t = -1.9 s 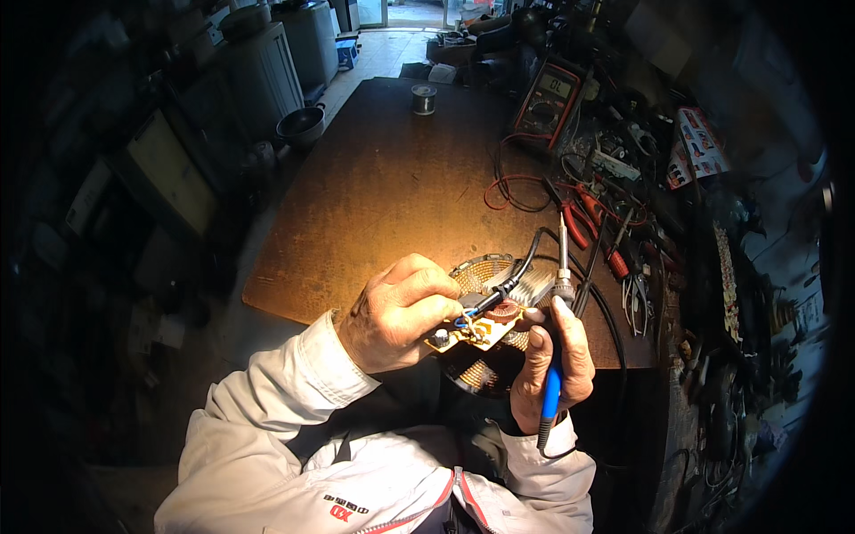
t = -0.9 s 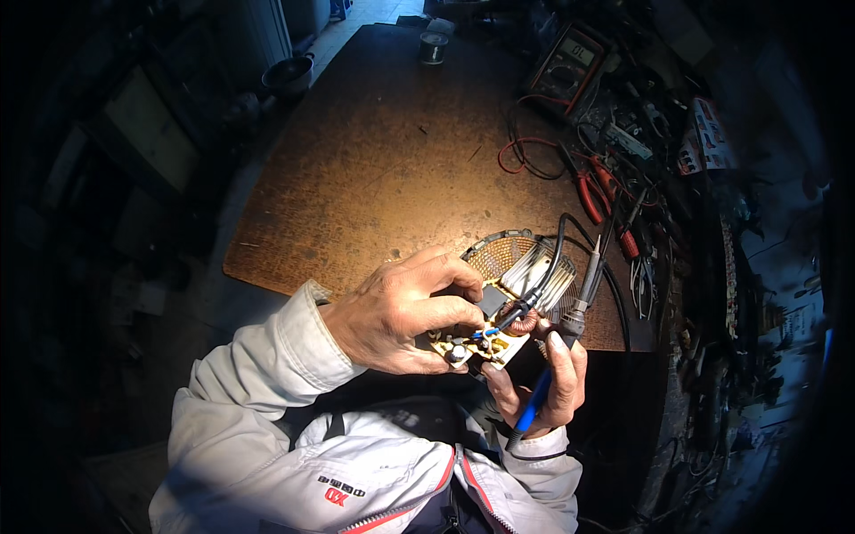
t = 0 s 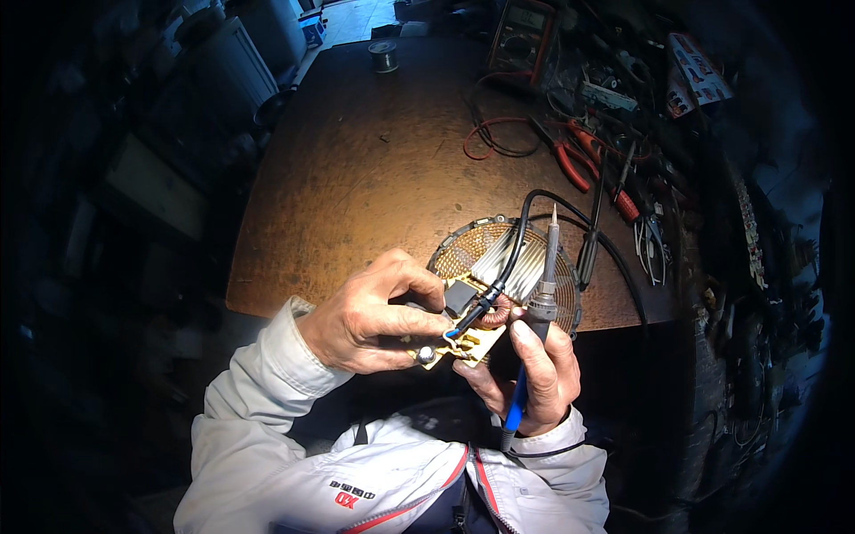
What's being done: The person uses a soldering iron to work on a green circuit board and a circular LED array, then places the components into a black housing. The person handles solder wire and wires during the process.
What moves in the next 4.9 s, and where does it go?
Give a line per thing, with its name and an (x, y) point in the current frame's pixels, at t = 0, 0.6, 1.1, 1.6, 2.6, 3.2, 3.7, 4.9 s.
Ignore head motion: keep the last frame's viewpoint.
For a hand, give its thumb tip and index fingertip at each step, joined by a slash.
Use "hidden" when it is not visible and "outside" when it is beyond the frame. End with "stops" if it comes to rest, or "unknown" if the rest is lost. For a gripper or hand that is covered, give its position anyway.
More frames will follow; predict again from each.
blue-handled soldering iron: (537, 324) (534, 321) (535, 320) (542, 302) (475, 287) (472, 276) (482, 273) (487, 298)
green circuit board: (476, 312) (475, 308) (475, 306) (471, 288) (435, 191) (436, 192) (437, 193) (451, 196)
black power cord: (526, 208) (524, 203) (526, 201) (521, 191) (523, 153) stops
left hand: (421, 357)/(449, 327) (433, 350)/(448, 320) (438, 346)/(452, 313) (426, 315)/(443, 283) (412, 179)/(422, 178) (415, 179)/(423, 181) (418, 183)/(426, 183) (428, 197)/(435, 190)
right hand: (461, 360)/(510, 322) (462, 359)/(510, 315) (462, 357)/(513, 312) (464, 340)/(528, 283) (458, 292)/(472, 252) (458, 285)/(469, 244) (466, 279)/(483, 236) (478, 305)/(489, 269)

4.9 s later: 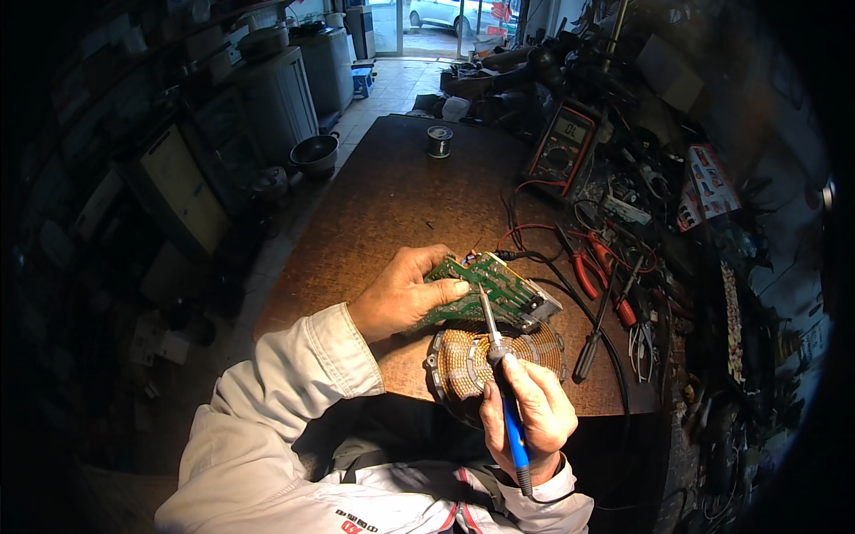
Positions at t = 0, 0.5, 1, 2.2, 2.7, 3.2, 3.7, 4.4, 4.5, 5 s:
blue-handled soldering iron: (502, 379) (506, 378) (503, 381) (542, 371) (528, 392) stops
green circuit board: (484, 290) (490, 291) (489, 292) (475, 367) (469, 372) (473, 375) (475, 375) (471, 376) stops
black power cord: (550, 266) (553, 266) (552, 266) (539, 303) stops
left hand: (466, 288)/(471, 282) (476, 296)/(473, 279) (473, 298)/(474, 283) (440, 370)/(453, 349) (426, 376)/(439, 363) (435, 385)/(438, 366) (438, 386)/(435, 368) (444, 383)/(431, 366) (444, 384)/(432, 366) (417, 403)/(440, 369)
right hand: (493, 384)/(509, 357) (497, 382)/(515, 355) (492, 387)/(509, 359) (490, 386)/(525, 357) (484, 400)/(511, 382) (478, 411)/(509, 392) (481, 412)/(511, 393) stops

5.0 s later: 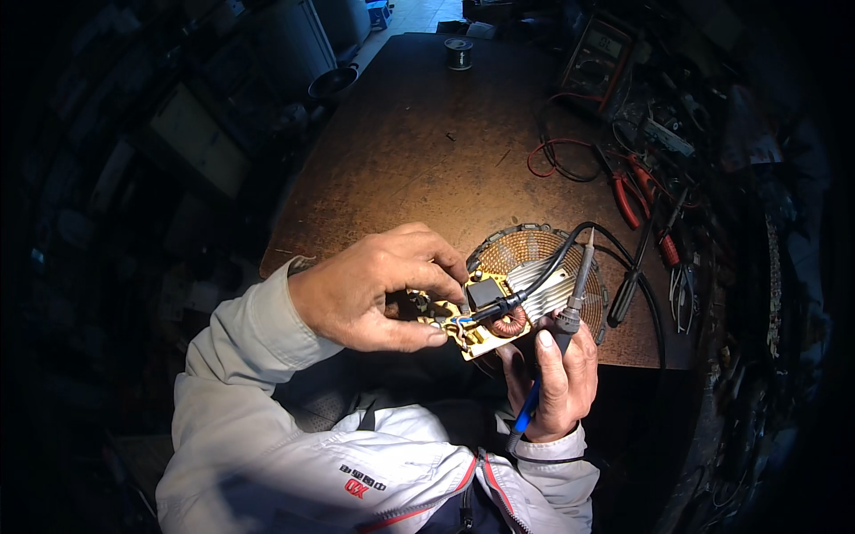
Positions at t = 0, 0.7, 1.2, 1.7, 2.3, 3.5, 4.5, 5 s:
blue-handled soldering iron: (562, 334) (567, 334) (568, 333) (570, 330) (573, 328) (593, 279) (575, 239) (581, 229)
green circuit board: (492, 306) (499, 304) (500, 303) (503, 300) (505, 298) (497, 187) stops
black power cord: (577, 232) (578, 232) (579, 230) (581, 229) (584, 229) (592, 182) stops
left hand: (431, 340)/(459, 300) (450, 329)/(466, 308) (450, 328)/(469, 308) (454, 323)/(473, 303) (461, 319)/(478, 301) (487, 156)/(494, 166) (487, 156)/(496, 170) (487, 156)/(496, 173)
right hand: (509, 346)/(542, 328) (511, 345)/(546, 326) (510, 342)/(545, 326) (513, 337)/(549, 319) (517, 334)/(551, 317) (582, 300)/(585, 260) (558, 249)/(574, 218) (568, 239)/(581, 212)

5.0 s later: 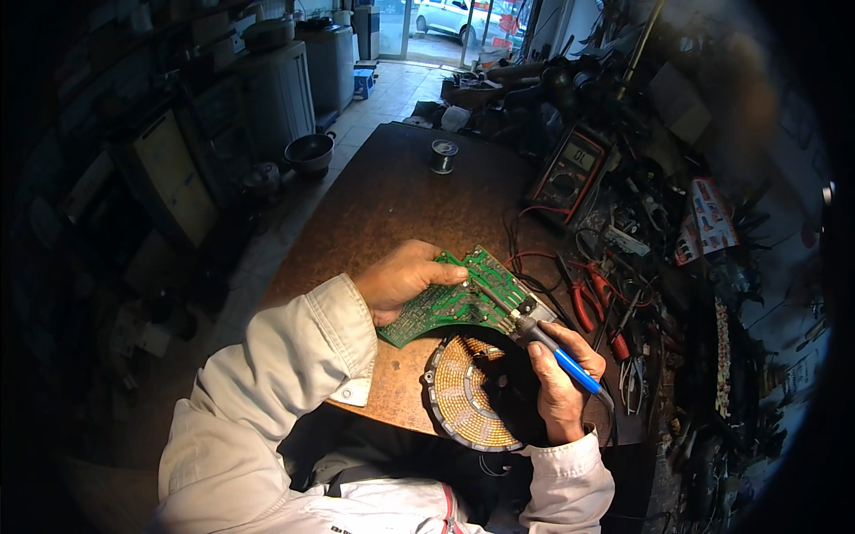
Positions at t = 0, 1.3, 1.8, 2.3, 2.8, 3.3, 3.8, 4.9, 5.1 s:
blue-handled soldering iron: (541, 338) (543, 336) (545, 335) (544, 335) (609, 311) (620, 247) (602, 256) (555, 272) (557, 275)
spool of solder: (442, 156) (442, 156) (442, 156) (442, 156) (442, 156) (442, 156) (442, 156) (449, 196) (446, 202)
left hand: (462, 271)/(467, 284) (462, 269)/(468, 283) (456, 247)/(473, 266) (451, 244)/(471, 267) (447, 242)/(455, 270) (424, 180)/(421, 174) (470, 175)/(475, 168) (418, 259)/(422, 250) (436, 277)/(440, 266)
right hand: (529, 348)/(541, 322) (529, 347)/(542, 320) (530, 344)/(540, 320) (531, 345)/(540, 321) (618, 312)/(609, 298) (627, 241)/(615, 237) (608, 250)/(600, 250) (562, 267)/(552, 259) (541, 281)/(546, 255)

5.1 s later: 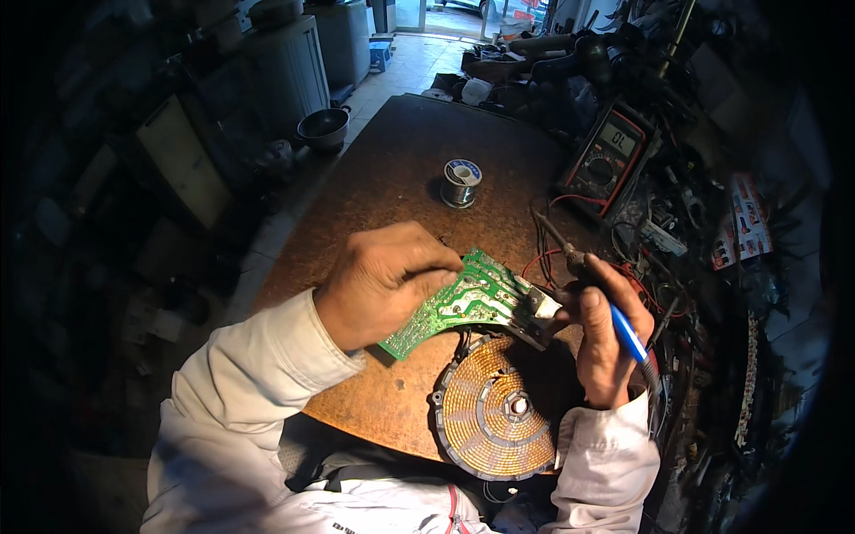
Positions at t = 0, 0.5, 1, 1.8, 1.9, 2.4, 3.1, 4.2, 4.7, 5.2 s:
blue-handled soldering iron: (596, 286) (529, 325) (534, 317) (589, 285) (584, 290) (588, 287) (612, 330) (579, 327) (568, 330) (596, 311)
green circuit board: (465, 298) (465, 298) (465, 298) (465, 298) (465, 298) (465, 298) (465, 298) (481, 337) (477, 333) (530, 294)
piece of solder wire: (468, 272) (486, 325) (474, 314) (432, 271) (433, 271) (438, 263) (472, 306) (432, 243) (452, 249) (475, 256)
left hand: (450, 283)/(456, 269) (470, 330)/(475, 314) (456, 319)/(456, 304) (434, 274)/(434, 264) (434, 275)/(431, 265) (431, 267)/(426, 256) (456, 318)/(459, 304) (412, 262)/(423, 241) (443, 357)/(468, 298) (499, 300)/(512, 268)
right hand: (577, 293)/(584, 259) (500, 338)/(509, 312) (510, 328)/(517, 305) (606, 266)/(578, 262) (593, 276)/(574, 270) (598, 274)/(580, 269) (616, 316)/(602, 314) (539, 361)/(567, 314) (534, 361)/(552, 314) (559, 327)/(582, 282)

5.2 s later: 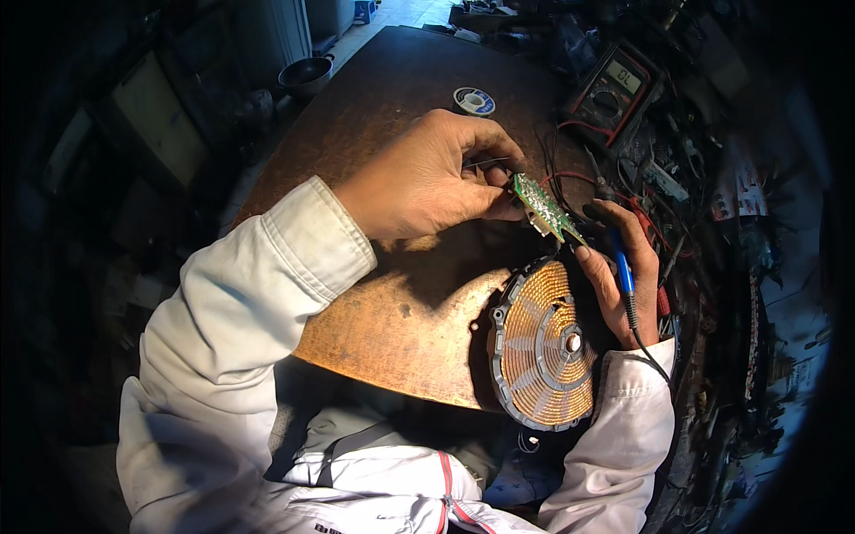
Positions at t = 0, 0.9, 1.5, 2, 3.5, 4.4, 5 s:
blue-handled soldering iron: (613, 234) (601, 239) (596, 242) (604, 244) (615, 228) (602, 201) (600, 200)
green circuit board: (545, 211) (504, 232) (511, 229) (522, 226) (534, 231) stops
piece of solder wire: (489, 162) (480, 203) hidden hidden (510, 196) stops
left hand: (517, 209)/(528, 177) (460, 200)/(480, 197) (475, 207)/(484, 188) (470, 207)/(476, 189) (483, 211)/(497, 195) stops
right hand: (575, 250)/(597, 204) (553, 281)/(590, 220) (550, 283)/(583, 222) (577, 261)/(597, 213) (618, 207)/(606, 214) (619, 176)/(616, 203) (610, 176)/(613, 202)

